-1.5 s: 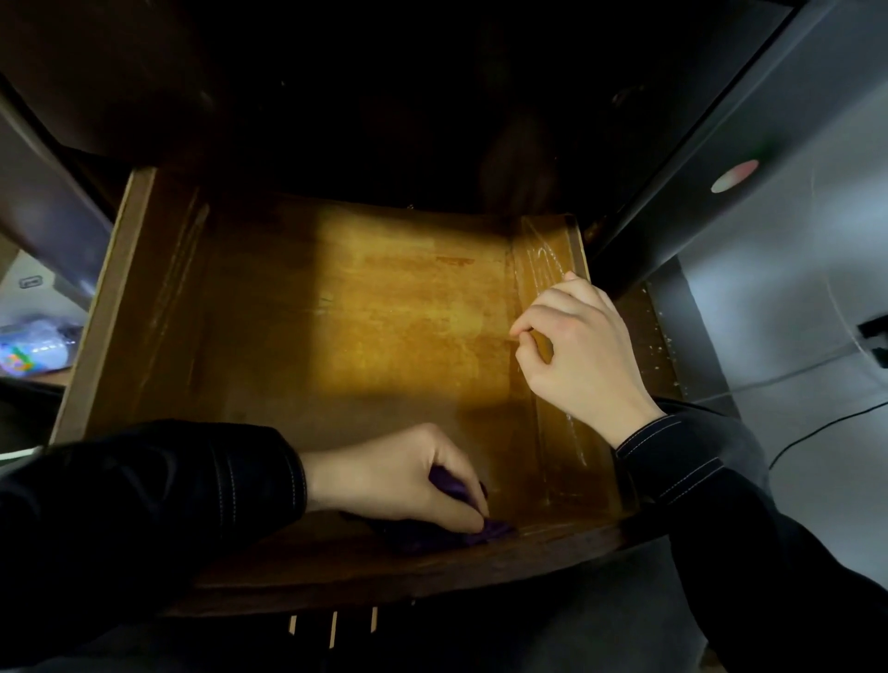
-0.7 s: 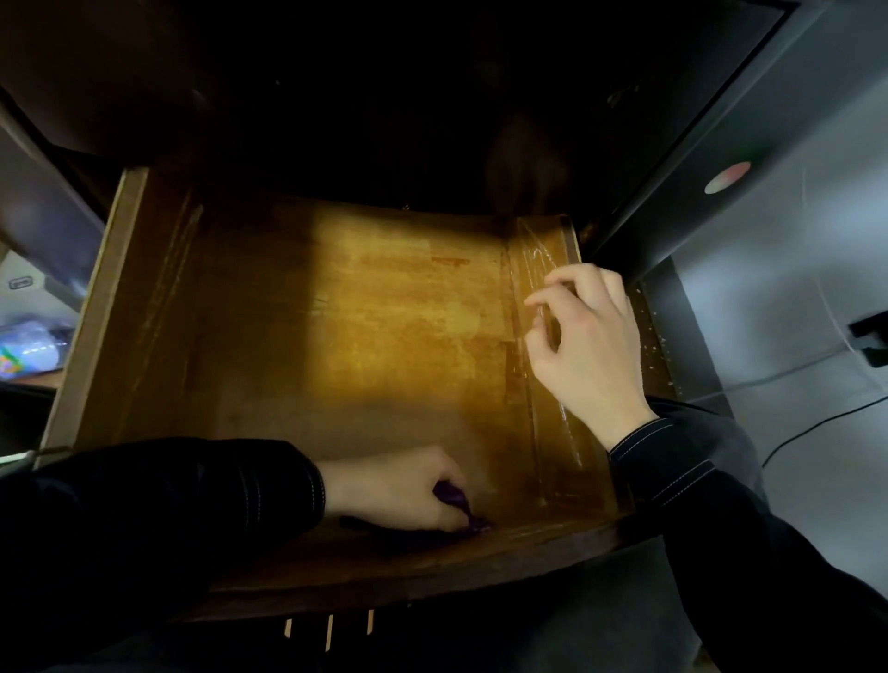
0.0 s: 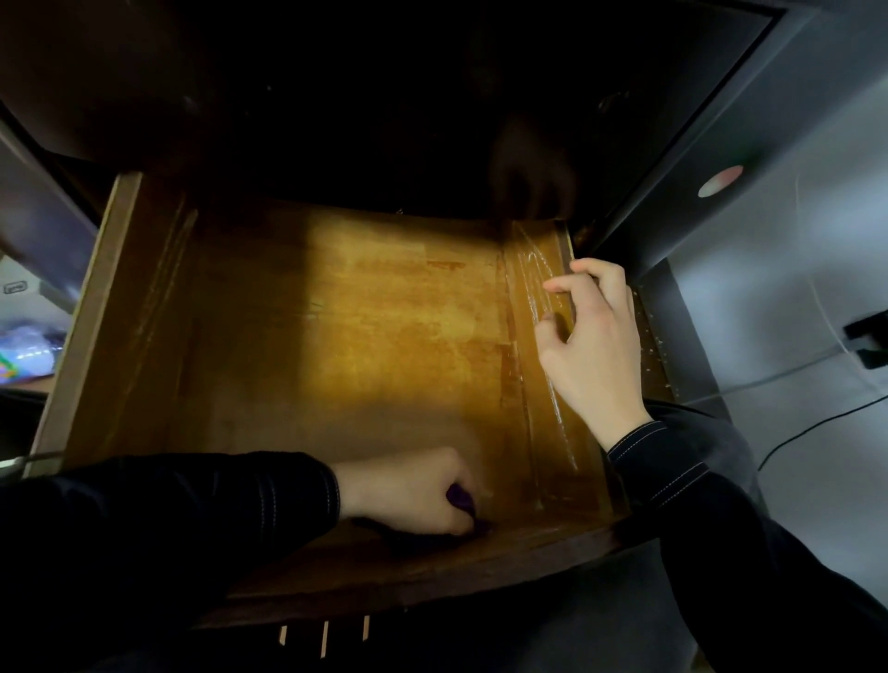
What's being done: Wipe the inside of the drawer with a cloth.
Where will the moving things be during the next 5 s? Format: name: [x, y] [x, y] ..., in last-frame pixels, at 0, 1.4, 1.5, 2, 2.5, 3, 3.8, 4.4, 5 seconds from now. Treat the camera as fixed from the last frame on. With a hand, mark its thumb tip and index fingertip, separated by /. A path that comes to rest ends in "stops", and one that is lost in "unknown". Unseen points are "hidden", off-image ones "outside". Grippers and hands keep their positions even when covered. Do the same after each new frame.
purple cloth: [458, 502] [517, 492] [514, 492] [501, 497] [537, 498] [539, 497] [430, 521] [422, 531] [407, 476]
left hand: [474, 521]/[475, 523] [542, 513]/[548, 507] [541, 510]/[544, 508] [520, 515]/[530, 510] [553, 509]/[571, 502] [529, 501]/[559, 494] [446, 532]/[468, 530] [416, 544]/[441, 538] [434, 458]/[455, 458]

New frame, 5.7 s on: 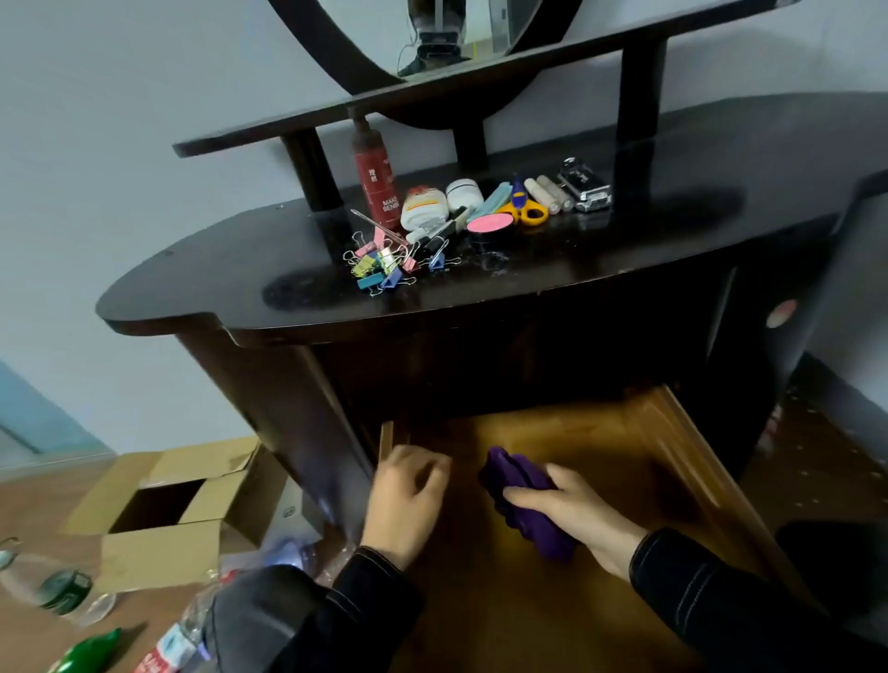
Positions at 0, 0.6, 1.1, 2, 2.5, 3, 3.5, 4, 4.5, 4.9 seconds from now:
purple cloth: [527, 502] [458, 459] [423, 430] [419, 433] [420, 429] [414, 439] [415, 444] [410, 439] [417, 457] [417, 458]
left hand: [441, 458]/[450, 454] [409, 469]/[416, 457] [406, 464]/[410, 468] [407, 467]/[408, 469] [407, 466]/[411, 467] [401, 471]/[417, 460] [396, 467]/[389, 429] [397, 463]/[382, 431] [394, 462]/[379, 433] [379, 450]/[378, 435]
right hand: [504, 492]/[505, 477] [440, 446]/[457, 442] [423, 433]/[423, 432] [424, 439]/[421, 437] [420, 429]/[418, 427] [412, 439]/[415, 422] [413, 447]/[417, 433] [403, 436]/[412, 423] [416, 461]/[413, 448] [416, 463]/[414, 444]

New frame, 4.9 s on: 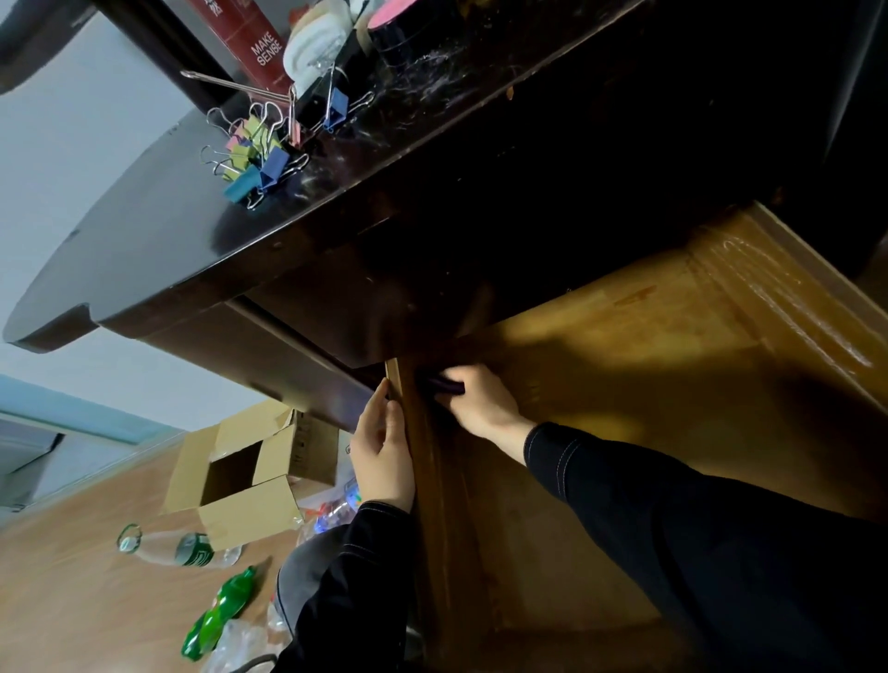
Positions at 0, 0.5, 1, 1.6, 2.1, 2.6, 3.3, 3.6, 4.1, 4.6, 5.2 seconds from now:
purple cloth: [443, 386] [428, 378] [435, 389] [433, 388] [446, 415] [455, 441] [448, 420] [440, 417] [449, 433] [442, 427] [458, 458]
left hand: [388, 397]/[384, 378] [387, 400]/[384, 379] [387, 399]/[384, 379] [386, 402]/[384, 380] [385, 401]/[384, 379] [387, 401]/[385, 380] [390, 433]/[398, 412] stops
right hand: [442, 392]/[435, 371] [426, 384]/[418, 367] [433, 397]/[425, 376] [428, 398]/[422, 378] [438, 422]/[434, 395] [456, 451]/[456, 436] [433, 438]/[430, 430] [426, 431]/[421, 410] [437, 447]/[427, 426] [429, 439]/[419, 409] [453, 475]/[439, 444]

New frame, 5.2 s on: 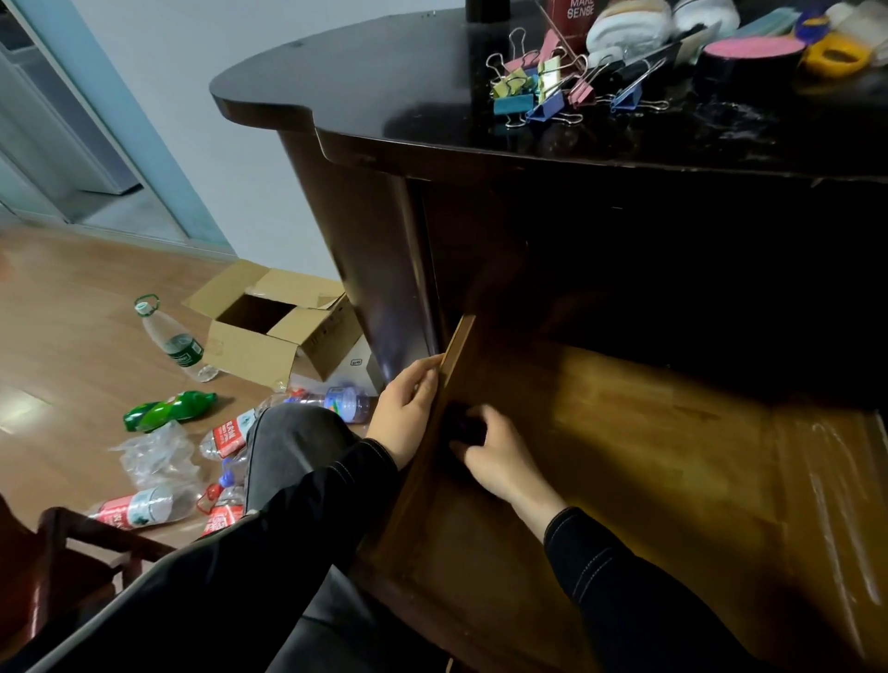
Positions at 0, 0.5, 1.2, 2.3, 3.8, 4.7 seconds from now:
purple cloth: [465, 429] [463, 434] [454, 467] [453, 453] [444, 459] [440, 495]
left hand: [432, 370]/[448, 356] [432, 369]/[448, 355] [431, 368]/[445, 355] [417, 400]/[434, 403] stops
right hand: [453, 439]/[457, 408] [454, 444]/[452, 419] [447, 476]/[443, 449] [437, 471]/[439, 447] [424, 479]/[432, 456] [429, 512]/[429, 480]

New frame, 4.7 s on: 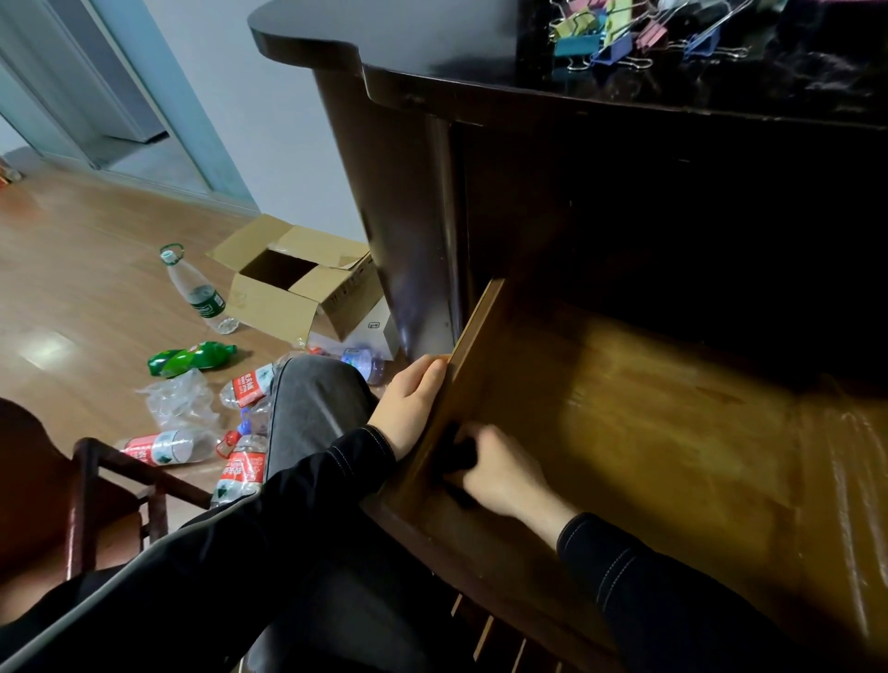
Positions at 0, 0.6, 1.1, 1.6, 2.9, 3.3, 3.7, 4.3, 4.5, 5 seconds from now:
purple cloth: [457, 454] [457, 452] [453, 459] [451, 471] [474, 428] [440, 479] [455, 493] [489, 530] [465, 527] [627, 550]
left hand: [441, 359]/[457, 368] [442, 357]/[456, 368] [441, 358]/[456, 367] [440, 357]/[458, 365] [440, 356]/[459, 362] [441, 357]/[460, 365] [438, 359]/[455, 367] [445, 361]/[452, 360] [447, 365]/[453, 350] [554, 431]/[563, 420]
right hand: [445, 469]/[446, 439] [425, 463]/[442, 443] [422, 476]/[442, 452] [419, 475]/[434, 456] [452, 432]/[475, 418] [427, 500]/[447, 469] [418, 502]/[428, 479] [474, 561]/[482, 534] [463, 562]/[456, 534] [603, 542]/[603, 521]

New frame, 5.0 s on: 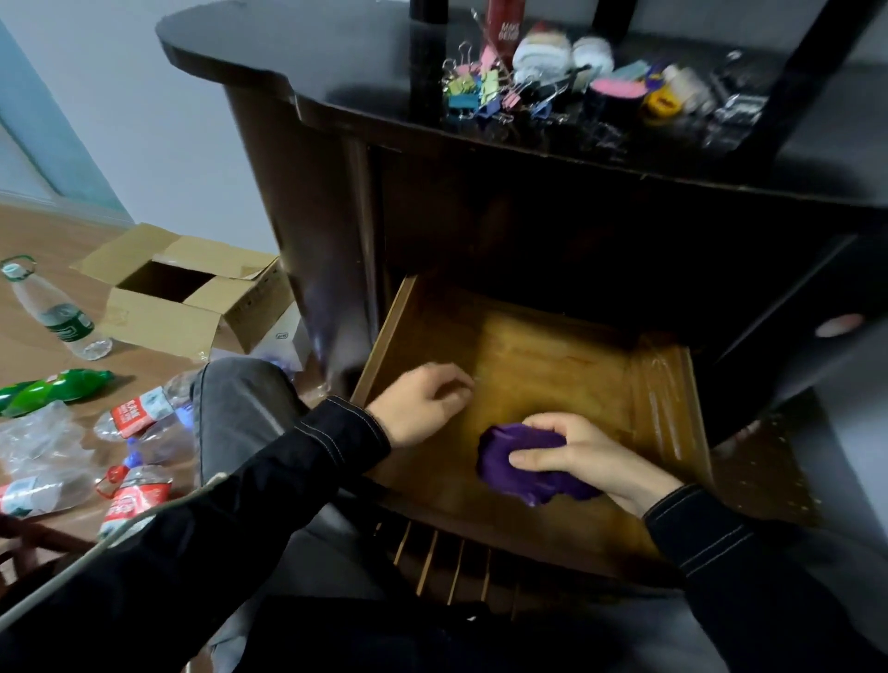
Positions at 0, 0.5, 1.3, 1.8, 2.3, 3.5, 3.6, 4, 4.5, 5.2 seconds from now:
purple cloth: [524, 465] [556, 426] [607, 377] [634, 366] [634, 359] [631, 364] [645, 354] [646, 358] [632, 374] [651, 361]
left hand: [466, 390]/[472, 383] [564, 390]/[576, 402] [614, 386]/[601, 366] [627, 376]/[629, 359] [623, 370]/[631, 344] [623, 362]/[635, 358] [634, 356]/[648, 358] [627, 366]/[649, 358] [613, 378]/[641, 363] [642, 373]/[664, 354]
right hand: [508, 460]/[507, 450] [601, 410]/[595, 401] [679, 383]/[673, 361] [679, 377]/[673, 361] [673, 370]/[672, 361] [682, 365]/[672, 363] [683, 364]/[673, 362] [687, 363]/[673, 363] [695, 365]/[685, 364] [693, 366]/[685, 366]

